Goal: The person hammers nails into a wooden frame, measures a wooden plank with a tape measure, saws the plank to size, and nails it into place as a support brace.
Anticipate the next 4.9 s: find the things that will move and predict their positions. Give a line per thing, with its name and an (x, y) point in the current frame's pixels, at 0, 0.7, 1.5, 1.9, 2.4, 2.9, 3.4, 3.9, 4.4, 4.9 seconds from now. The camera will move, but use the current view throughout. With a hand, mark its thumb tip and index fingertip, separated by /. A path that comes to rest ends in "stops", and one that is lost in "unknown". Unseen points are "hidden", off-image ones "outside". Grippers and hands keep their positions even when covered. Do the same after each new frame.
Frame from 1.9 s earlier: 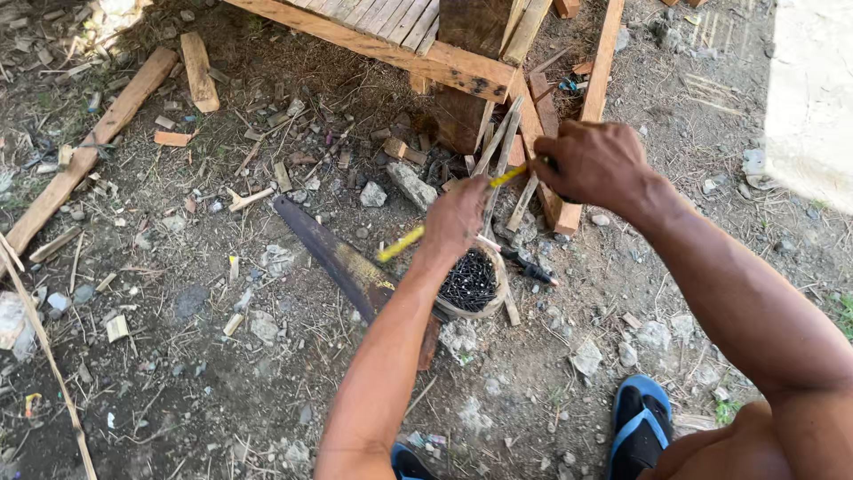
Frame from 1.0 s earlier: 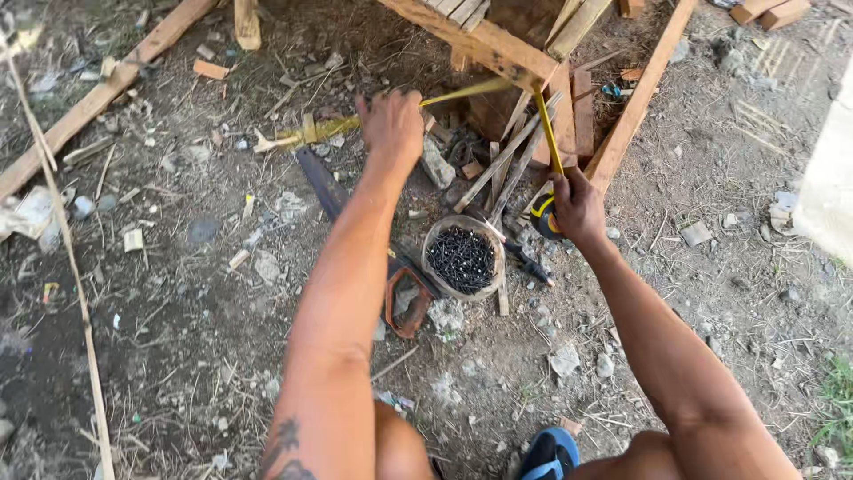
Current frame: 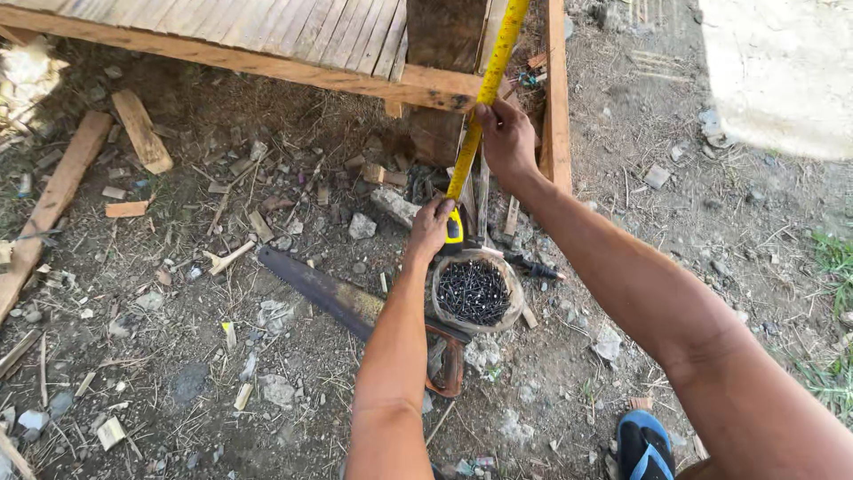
yellow and black tape measure: (452, 229) (459, 191) (465, 182) (468, 178) (469, 180) (471, 178) (471, 183) (412, 265) (258, 354) (369, 390)
long wooden plank: (557, 80) (557, 80) (557, 80) (557, 80) (557, 80) (557, 80) (557, 80) (542, 113) (419, 240) (417, 253)
left hand: (453, 202)/(450, 201) (451, 170)/(450, 172) (454, 158)/(452, 160) (451, 156)/(449, 157) (453, 156)/(453, 158) (453, 156)/(452, 158) (455, 164)/(451, 160) (410, 229)/(410, 228) (267, 285)/(279, 308) (315, 360)/(320, 352)
right hand: (482, 101)/(482, 109) (462, 79)/(465, 89) (472, 93)/(469, 83) (467, 139)/(467, 127) (491, 182)/(484, 184) (503, 195)/(498, 201) (522, 193)/(525, 188) (531, 215)/(545, 217) (339, 381)/(332, 378) (356, 353)/(341, 356)

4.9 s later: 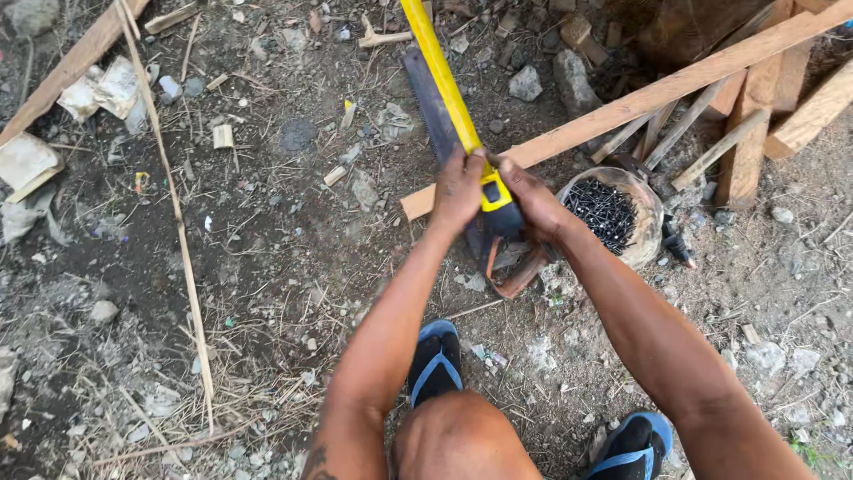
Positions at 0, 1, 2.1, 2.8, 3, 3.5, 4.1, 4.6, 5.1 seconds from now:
yellow and black tape measure: (498, 204) (550, 213) (535, 177) (531, 182) (533, 182) (531, 186) (589, 193) (617, 202) (655, 151)
long wooden plank: (640, 103) (548, 153) (572, 141) (576, 143) (577, 145) (577, 148) (552, 154) stops
left hand: (476, 148)/(477, 147) (317, 224)/(286, 205) (471, 166)/(459, 159) (458, 177)/(444, 174) (461, 177)/(443, 173) (462, 175)/(450, 174) (528, 196)/(525, 187) (643, 101)/(644, 90) (685, 115)/(680, 120)
right hand: (511, 165)/(489, 163) (509, 188)/(516, 184) (506, 160)/(524, 145) (503, 157)/(521, 149) (504, 158)/(522, 149) (503, 160)/(520, 155) (568, 155)/(574, 161) (641, 156)/(623, 150) (771, 50)/(758, 57)

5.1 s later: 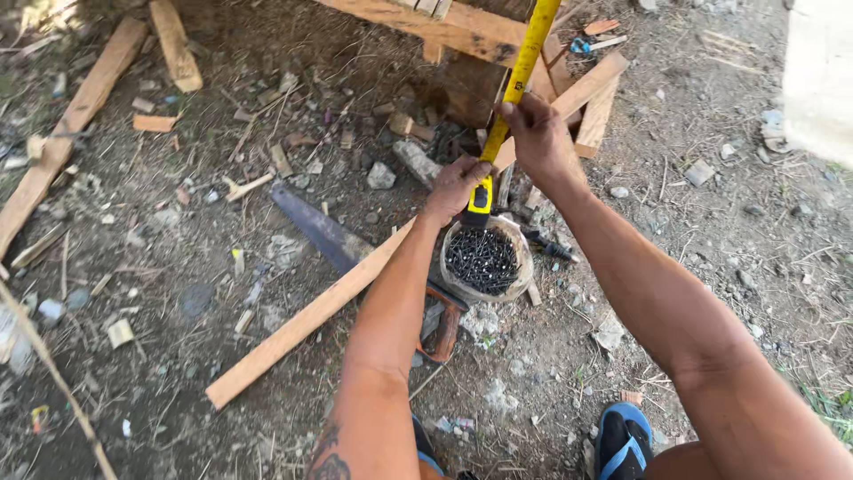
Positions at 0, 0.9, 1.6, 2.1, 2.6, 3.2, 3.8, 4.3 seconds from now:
yellow and black tape measure: (478, 200) (501, 115) (510, 108) (512, 109) (516, 110) (475, 190) (397, 315) (398, 294)
left hand: (488, 164)/(491, 166) (502, 83)/(501, 92) (507, 74)/(507, 86) (508, 74)/(512, 83) (509, 77)/(513, 87) (470, 149)/(466, 143) (351, 284)/(346, 283) (302, 324)/(325, 320)
right hand: (502, 110)/(501, 116) (516, 18)/(520, 30) (522, 18)/(519, 25) (523, 48)/(518, 40) (524, 36)/(525, 47) (478, 129)/(480, 137) (375, 284)/(382, 290) (351, 288)/(362, 282)

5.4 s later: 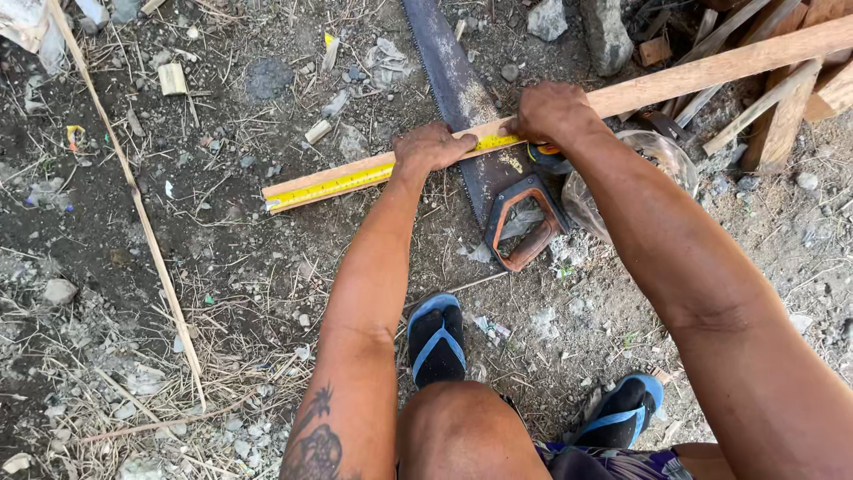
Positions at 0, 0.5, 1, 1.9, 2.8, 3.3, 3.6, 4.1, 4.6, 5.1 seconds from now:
yellow and black tape measure: (548, 153) (543, 164) (532, 165) (532, 273) (501, 278) stops
long wooden plank: (600, 103) (597, 106) (586, 109) (535, 110) (550, 96) (569, 108) (581, 107) (503, 54) (515, 94) (510, 102)
hand saw with orange and black handle: (473, 120) (473, 120) (473, 120) (473, 120) (473, 120) (473, 120) (473, 120) (473, 120) (431, 107) (482, 171)
short pale wooden block: (832, 93) (832, 93) (832, 93) (832, 93) (832, 93) outside (822, 165) (498, 199) (378, 122) (378, 122)
left hand: (473, 144)/(445, 136) (477, 143)/(448, 137) (475, 141)/(447, 141) (501, 131)/(461, 131) (552, 98)/(500, 108) (588, 84)/(527, 96) (592, 96)/(531, 102) (479, 75)/(428, 76) (384, 115)/(354, 124) (394, 98)/(359, 101)
right hand: (499, 135)/(535, 123) (497, 135)/(534, 128) (497, 134)/(516, 127) (531, 233)/(544, 222) (770, 126)/(810, 132) outside (839, 185)/(799, 171) (463, 287)/(473, 253) (455, 171)/(484, 125) (517, 287)/(524, 241)

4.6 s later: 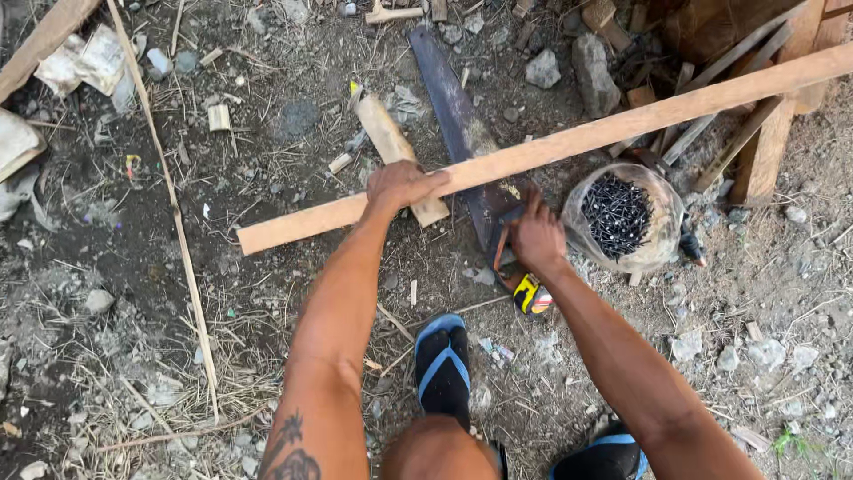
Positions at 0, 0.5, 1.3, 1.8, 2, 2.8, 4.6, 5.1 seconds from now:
long wooden plank: (553, 148) (551, 156) (561, 192) (547, 189) (543, 188) (553, 181) (553, 195) (540, 199)
hand saw with orange and black handle: (477, 160) (531, 221) (485, 219) (493, 290) (485, 269) (485, 247) (476, 238) (464, 231)
left hand: (452, 174)/(419, 180) (466, 163)/(429, 161) (460, 214)/(440, 211) (464, 211)/(442, 211) (465, 216)/(441, 210) (463, 215)/(442, 205) (445, 251)/(439, 218) (446, 243)/(439, 213)
right hand: (507, 223)/(536, 182) (576, 338)/(580, 292) (512, 326)/(526, 337) (509, 376)/(515, 372) (497, 339)/(506, 343) (503, 337)/(513, 337) (488, 317)/(496, 311) (487, 321)/(496, 313)

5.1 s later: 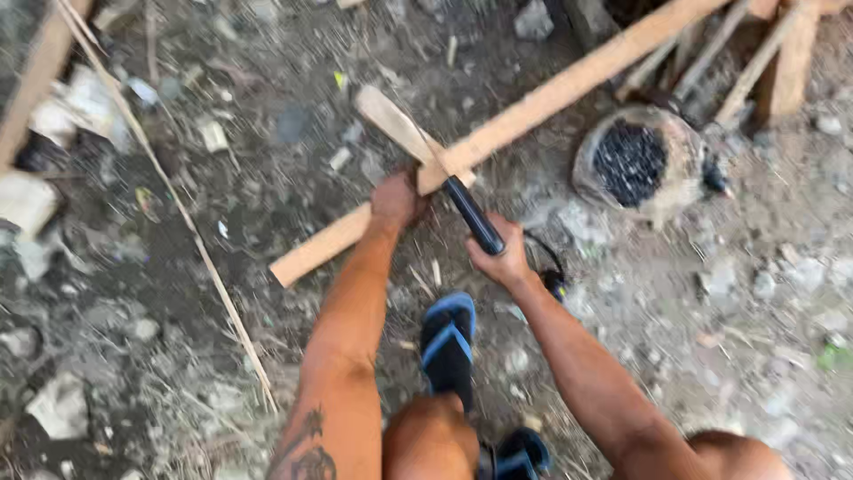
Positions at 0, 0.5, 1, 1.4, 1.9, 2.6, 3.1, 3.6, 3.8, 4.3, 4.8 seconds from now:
long wooden plank: (513, 121) (523, 107) (552, 99) (547, 89) (527, 111) outside stops
short sawn plank piece: hidden hidden hidden hidden hidden (368, 219) (439, 142) outside outside outside outside
hand saw with orange and black handle: (446, 173) (466, 208) (471, 210) (452, 177) (452, 173) (477, 204) (482, 189) (424, 18) stops
left hand: (433, 191)/(421, 162) (431, 183)/(416, 154) (430, 185)/(416, 154) (424, 184)/(412, 154) (428, 190)/(418, 155) (424, 188)/(412, 153) (423, 49)/(450, 46) outside outside (742, 30)/outside outside
right hand: (485, 258)/(493, 249) (491, 271)/(499, 266) (482, 266)/(486, 255) (473, 248)/(479, 244) (482, 259)/(490, 253) (497, 280)/(505, 279) (488, 239)/(485, 202) (617, 75)/outside (711, 16)/outside outside outside

